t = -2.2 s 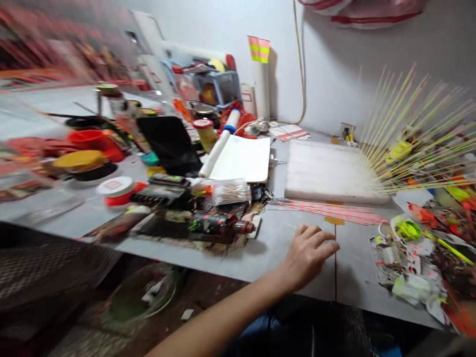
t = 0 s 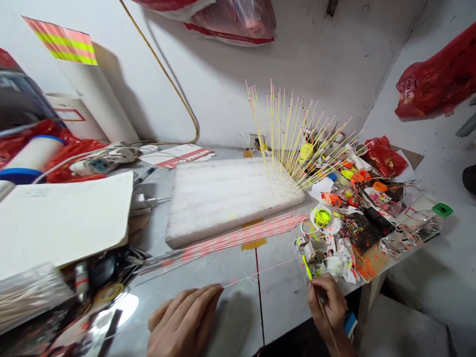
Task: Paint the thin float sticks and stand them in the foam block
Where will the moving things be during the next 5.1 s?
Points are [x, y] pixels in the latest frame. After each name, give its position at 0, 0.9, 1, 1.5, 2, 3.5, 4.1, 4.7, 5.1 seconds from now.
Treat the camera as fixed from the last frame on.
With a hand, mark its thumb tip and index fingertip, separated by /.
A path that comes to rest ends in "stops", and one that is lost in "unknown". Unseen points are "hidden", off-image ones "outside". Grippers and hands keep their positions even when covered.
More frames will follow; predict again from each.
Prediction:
paintbrush with neon yellow tip: [320, 303] [320, 307] [319, 309] [321, 306] [325, 306] [304, 318] [295, 319] [283, 327] [278, 327]
right hand: [313, 286]/[310, 287] [314, 289]/[311, 290] [313, 289]/[310, 292] [312, 286]/[310, 287] [316, 286]/[314, 286] [298, 302]/[295, 303] [287, 303]/[283, 305] [278, 313]/[274, 317] [273, 310]/[268, 314]

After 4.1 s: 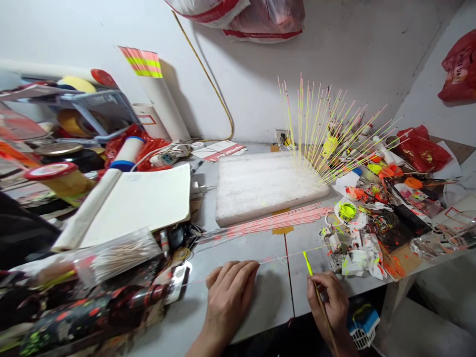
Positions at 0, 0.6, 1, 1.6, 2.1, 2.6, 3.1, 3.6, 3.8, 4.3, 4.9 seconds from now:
paintbrush with neon yellow tip: [320, 297] [310, 302] [306, 301] [302, 304] [306, 302] [309, 299] [294, 307] [295, 305] [297, 305] [285, 312] [276, 313]
right hand: [313, 283]/[310, 283] [305, 290]/[301, 292] [300, 286]/[296, 288] [298, 293]/[294, 297] [300, 289]/[297, 290] [303, 288]/[301, 288] [289, 295]/[285, 298] [290, 293]/[285, 294] [291, 293]/[287, 294] [283, 298]/[278, 303] [271, 297]/[267, 304]

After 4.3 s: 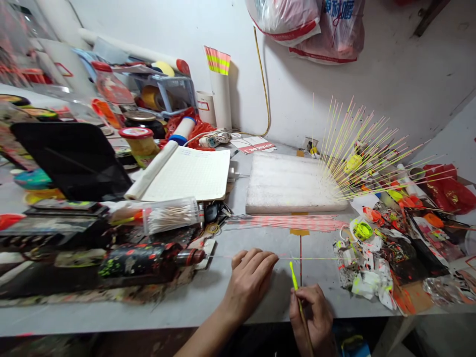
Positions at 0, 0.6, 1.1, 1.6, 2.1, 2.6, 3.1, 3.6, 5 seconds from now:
paintbrush with neon yellow tip: [300, 307] [292, 305] [292, 304] [292, 306] [275, 307] [275, 305] [278, 305] [257, 308] [240, 310]
thin float stick: [279, 259] [277, 258] [277, 258] [274, 258] [255, 258] [254, 259] [255, 259] [243, 260] [229, 259]
left hand: [269, 261]/[278, 261] [268, 262]/[277, 261] [267, 261]/[277, 261] [262, 261]/[271, 261] [241, 261]/[252, 260] [242, 262]/[252, 260] [241, 262]/[252, 261] [226, 263]/[240, 261] [211, 265]/[226, 261]
right hand: [299, 294]/[295, 297] [289, 290]/[285, 295] [290, 288]/[286, 293] [288, 298]/[285, 301] [273, 295]/[267, 297] [272, 293]/[268, 292] [275, 298]/[270, 299] [255, 298]/[248, 299] [239, 300]/[232, 299]

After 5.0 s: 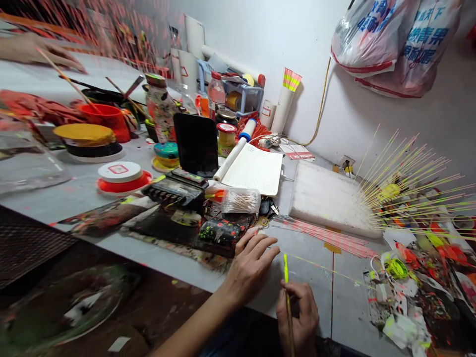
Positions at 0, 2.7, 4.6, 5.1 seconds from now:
thin float stick: [283, 252] [344, 174] hidden hidden
left hand: [270, 252]/[279, 253] [346, 196]/[342, 193] unknown

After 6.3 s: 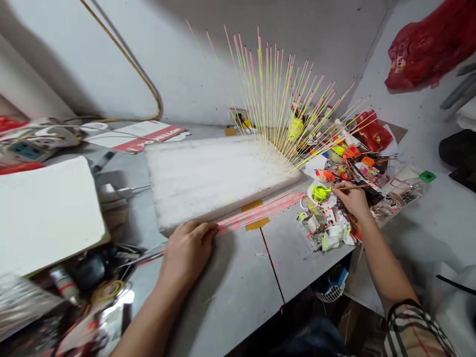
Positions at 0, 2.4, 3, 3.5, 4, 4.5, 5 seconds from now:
paintbrush with neon yellow tip: [347, 188] hidden [353, 260] [332, 267] [330, 266] [331, 263] [326, 271]
thin float stick: hidden [201, 297] [239, 267] [233, 267] stops
left hand: [214, 227]/[217, 230] [180, 313]/[203, 301] [228, 276]/[237, 271] [225, 275]/[234, 268] stops

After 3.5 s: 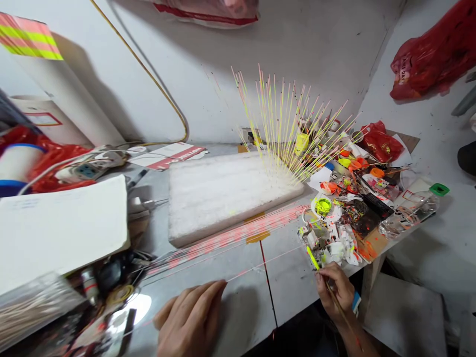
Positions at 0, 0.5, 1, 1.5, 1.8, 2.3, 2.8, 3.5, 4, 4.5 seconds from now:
paintbrush with neon yellow tip: [331, 291] [329, 289] [331, 285] [323, 294] [316, 296] [317, 293] [306, 302] [307, 298] [291, 312] [292, 309]
right hand: [321, 275]/[317, 276] [318, 272]/[315, 272] [321, 270]/[318, 269] [317, 280]/[313, 281] [309, 280]/[305, 283] [310, 279]/[305, 279] [302, 289]/[297, 291] [301, 288]/[296, 288] [287, 299]/[280, 303] [285, 297]/[280, 300]

